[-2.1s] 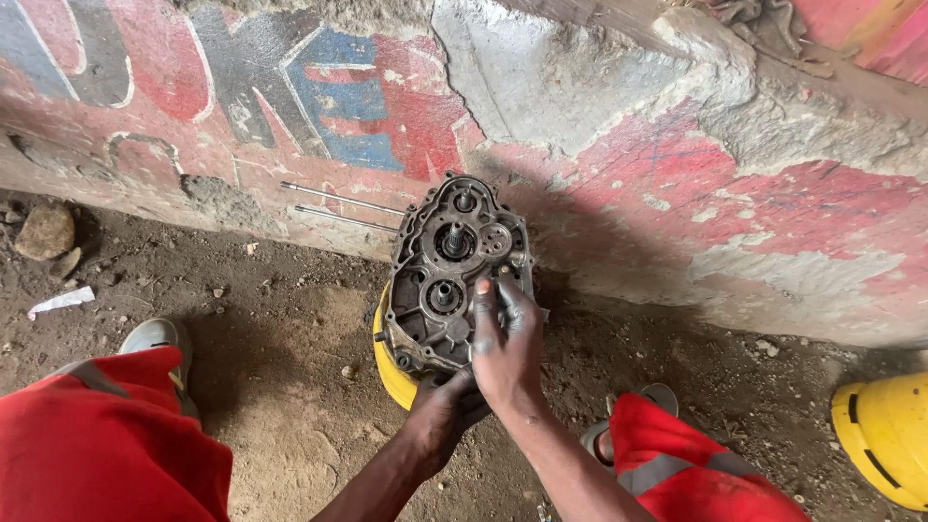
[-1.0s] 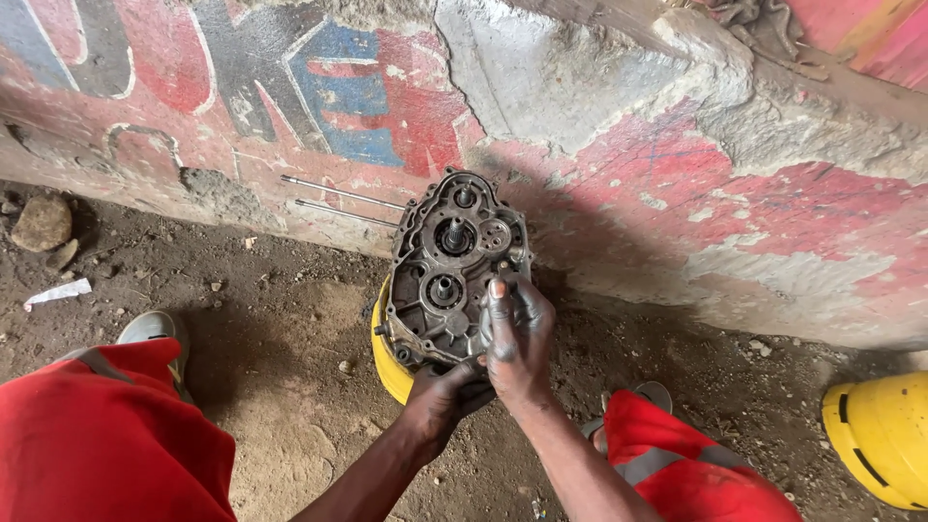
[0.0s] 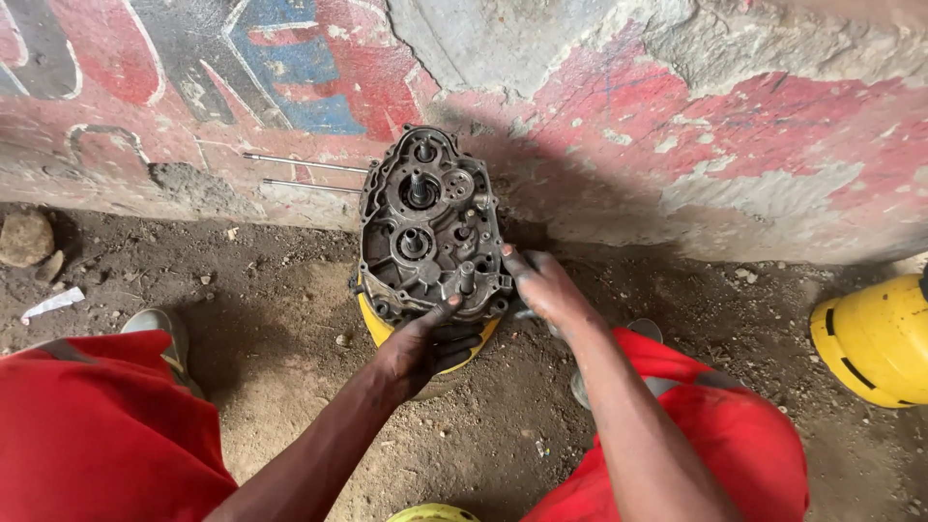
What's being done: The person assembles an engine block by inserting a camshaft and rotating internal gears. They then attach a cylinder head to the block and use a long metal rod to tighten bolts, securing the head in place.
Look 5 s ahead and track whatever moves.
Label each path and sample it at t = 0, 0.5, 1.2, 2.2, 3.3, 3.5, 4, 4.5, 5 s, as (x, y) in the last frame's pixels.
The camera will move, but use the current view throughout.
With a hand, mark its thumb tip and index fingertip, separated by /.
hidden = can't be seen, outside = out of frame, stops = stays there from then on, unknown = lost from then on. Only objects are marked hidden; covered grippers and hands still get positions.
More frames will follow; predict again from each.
grey metal engine crankcase with long studs: (431, 226) (432, 230) (430, 237) (426, 228) (440, 226) (447, 230) (459, 243) stops
left hand: (460, 298)/(473, 316) (397, 297)/(382, 323) (353, 263)/(356, 291) (352, 195)/(392, 229) (358, 190)/(391, 230) (369, 187)/(401, 227) (376, 223)/(390, 253) (380, 217)/(394, 245) (377, 209)/(392, 245)
right hand: (502, 238)/(515, 255) (502, 250)/(499, 266) (500, 238)/(520, 253) (463, 183)/(492, 203) (487, 186)/(514, 196) (494, 196)/(520, 202) (503, 209)/(527, 213) (508, 225)/(530, 226) (517, 244)/(534, 240)

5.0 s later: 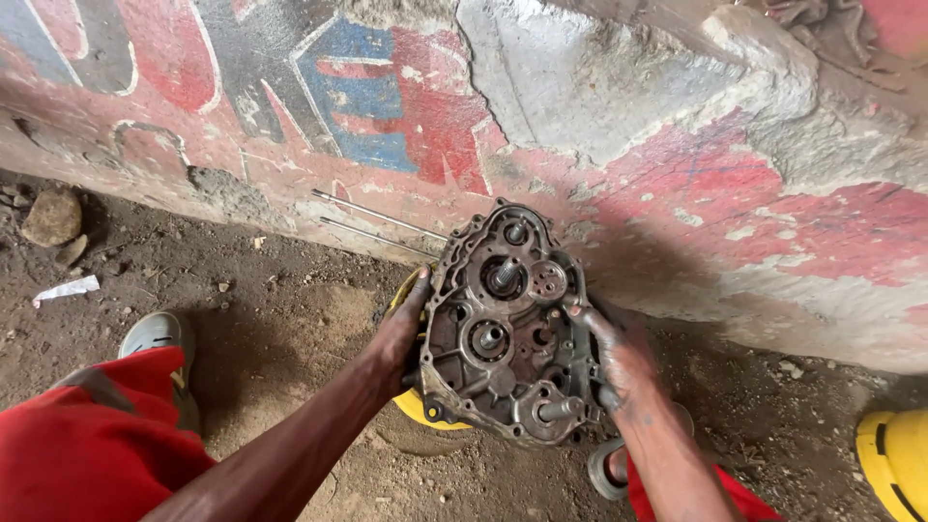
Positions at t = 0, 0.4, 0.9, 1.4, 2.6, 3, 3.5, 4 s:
left hand: (426, 275)/(431, 304) (431, 273)/(425, 308) (392, 297)/(416, 272) (394, 297)/(422, 294) (385, 297)/(394, 292) (390, 314)/(398, 315) (391, 318)/(396, 307) (390, 299)/(393, 294)
right hand: (572, 333)/(588, 324) (571, 328)/(590, 324) (572, 325)/(588, 315) (573, 318)/(591, 311) (578, 318)/(597, 308) (572, 313)/(588, 305) (559, 293)/(579, 286) (563, 301)/(581, 294)

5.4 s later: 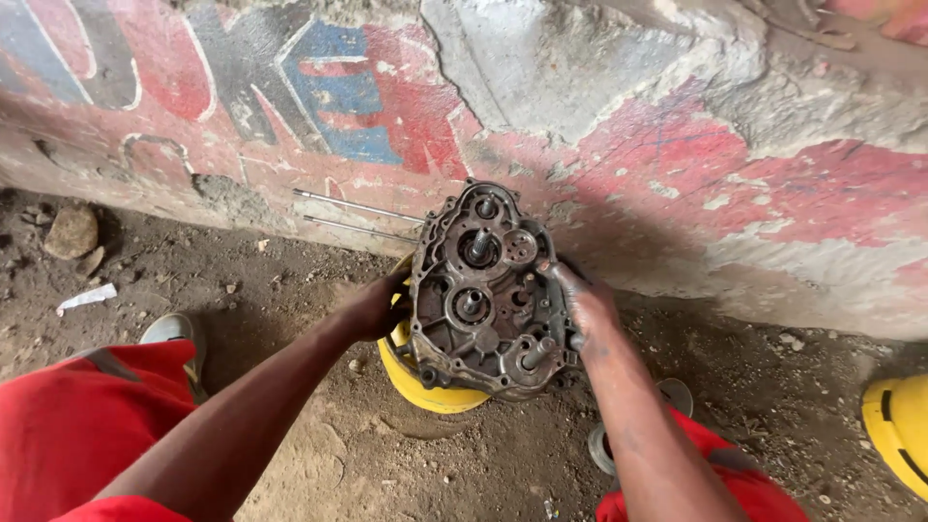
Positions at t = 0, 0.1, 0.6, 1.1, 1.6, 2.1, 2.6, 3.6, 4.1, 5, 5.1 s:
grey metal engine crankcase with long studs: (487, 290) (485, 292) (483, 289) (486, 291) (485, 290) (488, 292) (488, 291) (474, 281) (448, 287) (459, 279) (457, 275)
left hand: (412, 314)/(415, 278) (412, 311)/(423, 291) (407, 323)/(409, 319) (395, 241)/(385, 237) (361, 249)/(342, 261) (398, 203)/(392, 234) (402, 214)/(387, 241) (384, 190)/(363, 211) (354, 218)/(331, 238) (374, 209)/(347, 236) (376, 206)/(344, 233)
right hand: (542, 276)/(564, 287) (537, 274)/(563, 289) (541, 274)/(562, 273) (540, 262)/(564, 259) (544, 271)/(563, 272) (535, 262)/(554, 272) (534, 263)/(554, 269) (533, 264)/(546, 250) (500, 261)/(511, 244) (549, 223)/(527, 216) (523, 269)/(524, 224)

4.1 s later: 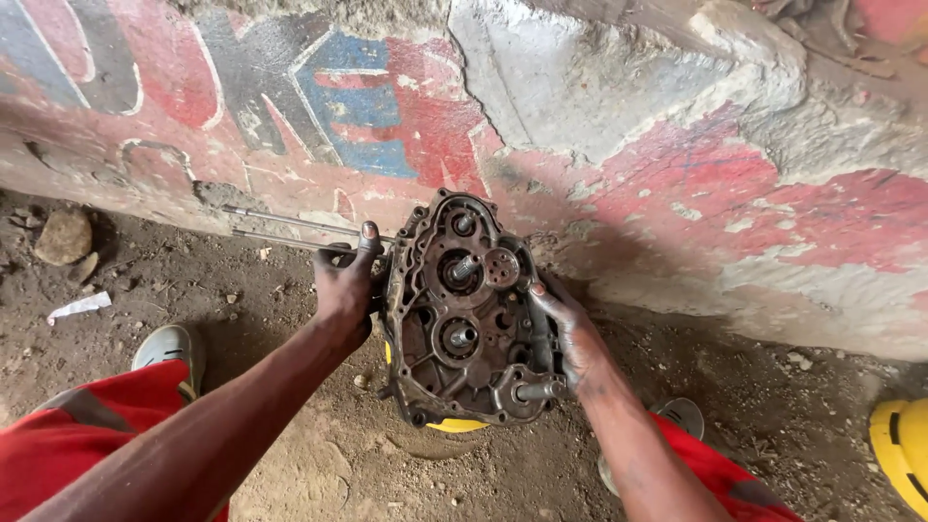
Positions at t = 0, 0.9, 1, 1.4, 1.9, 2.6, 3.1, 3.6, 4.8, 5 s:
grey metal engine crankcase with long studs: (470, 310) (477, 299) (476, 295) (489, 287) (488, 285) (491, 283) (494, 289) (496, 291) (486, 284) (483, 287)
left hand: (372, 235)/(344, 254) (391, 226)/(360, 250) (394, 223)/(359, 249) (430, 229)/(377, 226) (418, 263)/(373, 236) (480, 299)/(418, 293) (502, 317)/(417, 284) (512, 299)/(417, 277) (462, 283)/(408, 291) (442, 271)/(403, 291)
right hand: (531, 289)/(538, 267) (600, 262)/(561, 242) (570, 310)/(560, 252) (591, 293)/(621, 263) (571, 294)/(578, 277) (577, 298)/(565, 295) (575, 298)/(571, 284) (574, 291)/(570, 291) (488, 285)/(505, 269) (435, 316)/(496, 282)

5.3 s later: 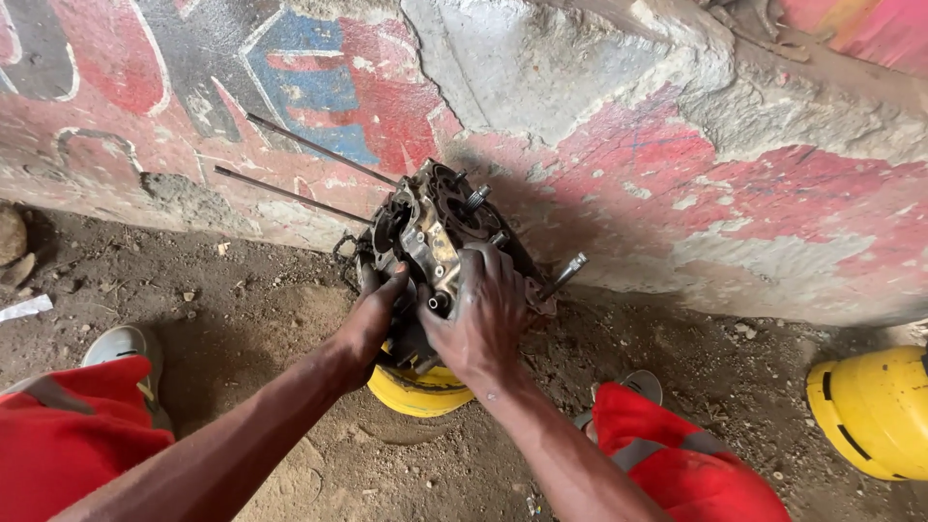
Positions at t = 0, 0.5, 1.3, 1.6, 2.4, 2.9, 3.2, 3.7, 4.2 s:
grey metal engine crankcase with long studs: (447, 267) (446, 268) (449, 266) (447, 267) (444, 280) (421, 284) (424, 288) (417, 289) (417, 291)
left hand: (412, 257)/(369, 268) (412, 261)/(368, 273) (392, 230)/(387, 258) (432, 238)/(413, 259) (404, 246)/(391, 270) (369, 250)/(369, 260) (358, 224)/(373, 258) (360, 246)/(359, 275) (362, 245)/(358, 271)
right hand: (425, 290)/(456, 263) (430, 296)/(455, 266) (427, 293)/(457, 263) (426, 294)/(456, 264) (547, 277)/(545, 282) (538, 256)/(524, 257) (561, 207)/(561, 191) (470, 261)/(482, 290) (483, 256)/(492, 292)

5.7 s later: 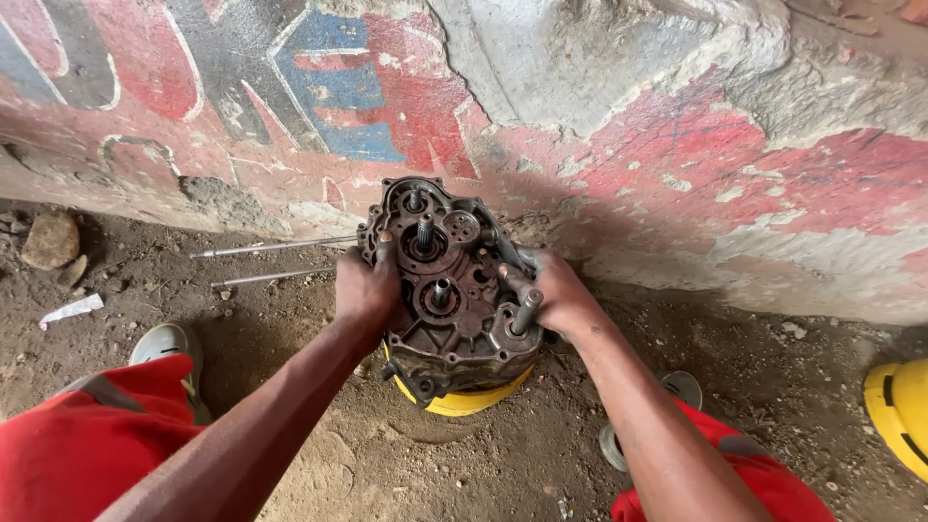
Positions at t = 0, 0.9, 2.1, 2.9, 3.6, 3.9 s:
left hand: (393, 232)/(375, 261) (374, 229)/(337, 252) (377, 237)/(368, 266) (378, 235)/(381, 270) (412, 287)/(400, 334) (415, 278)/(414, 318)
right hand: (512, 277)/(501, 281) (496, 109)/(509, 129) (423, 180)/(435, 158) (518, 202)/(531, 181) (594, 203)/(561, 231) (540, 253)/(529, 282)

